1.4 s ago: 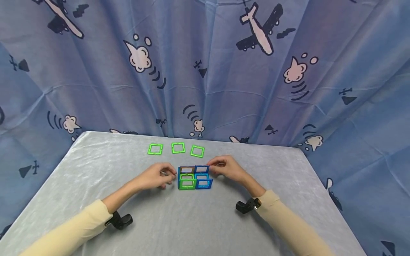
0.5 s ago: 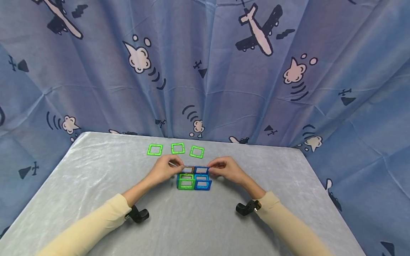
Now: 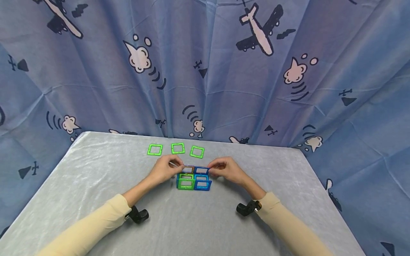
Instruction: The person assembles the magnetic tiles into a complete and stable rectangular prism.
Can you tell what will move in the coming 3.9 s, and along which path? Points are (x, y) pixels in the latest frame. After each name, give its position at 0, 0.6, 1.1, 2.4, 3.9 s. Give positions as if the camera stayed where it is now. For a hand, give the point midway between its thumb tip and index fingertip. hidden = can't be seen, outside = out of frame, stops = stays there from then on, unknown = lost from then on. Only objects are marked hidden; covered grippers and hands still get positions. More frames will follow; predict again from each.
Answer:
green square magnetic tile: (197, 152) (197, 152) (197, 152) (198, 153) (228, 171)
right hand: (215, 170) (218, 166) (214, 157) (207, 158) (239, 166)

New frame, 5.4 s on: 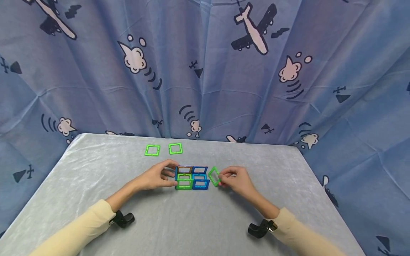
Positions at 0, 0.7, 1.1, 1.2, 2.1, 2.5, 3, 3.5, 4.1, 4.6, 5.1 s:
left hand: (186, 174) (186, 174) (185, 174) (186, 174) (185, 173) (186, 174) (186, 174) (186, 174) (174, 163) (163, 152) (158, 155)
right hand: (227, 176) (222, 177) (219, 177) (219, 178) (215, 178) (215, 178) (215, 178) (215, 184) stops

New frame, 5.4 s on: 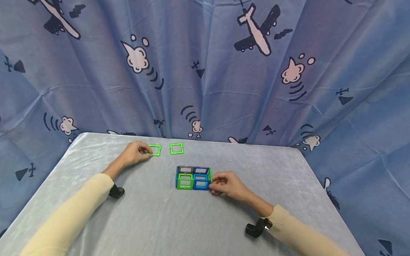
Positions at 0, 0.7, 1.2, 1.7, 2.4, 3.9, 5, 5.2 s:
green square magnetic tile: (154, 151) (153, 150) (156, 149) (164, 157) (181, 166) (187, 172) stops
left hand: (159, 155) (160, 154) (162, 155) (170, 162) (186, 172) (193, 179) (190, 173) (190, 173)

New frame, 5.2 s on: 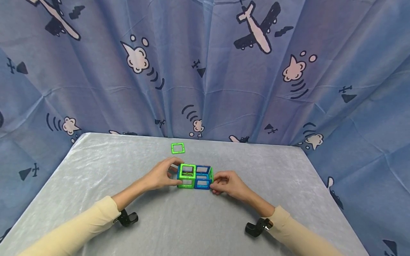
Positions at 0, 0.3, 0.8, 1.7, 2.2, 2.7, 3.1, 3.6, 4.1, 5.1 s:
green square magnetic tile: (178, 148) (178, 148) (178, 148) (178, 148) (178, 148) (178, 148) (177, 148) (176, 148) (177, 146) (201, 168)
left hand: (191, 173) (190, 173) (190, 173) (181, 160) (178, 151) (179, 152) (184, 153) (182, 152) (183, 152) (204, 174)

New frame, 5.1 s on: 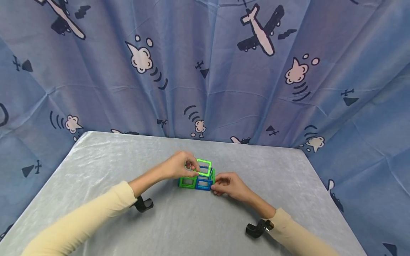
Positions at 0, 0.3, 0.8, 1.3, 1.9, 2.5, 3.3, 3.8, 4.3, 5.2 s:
left hand: (205, 174) (209, 178) (210, 180) (210, 180) (201, 170) (191, 171) stops
right hand: (218, 186) (218, 186) (219, 186) (218, 186) (219, 185) (220, 174) stops

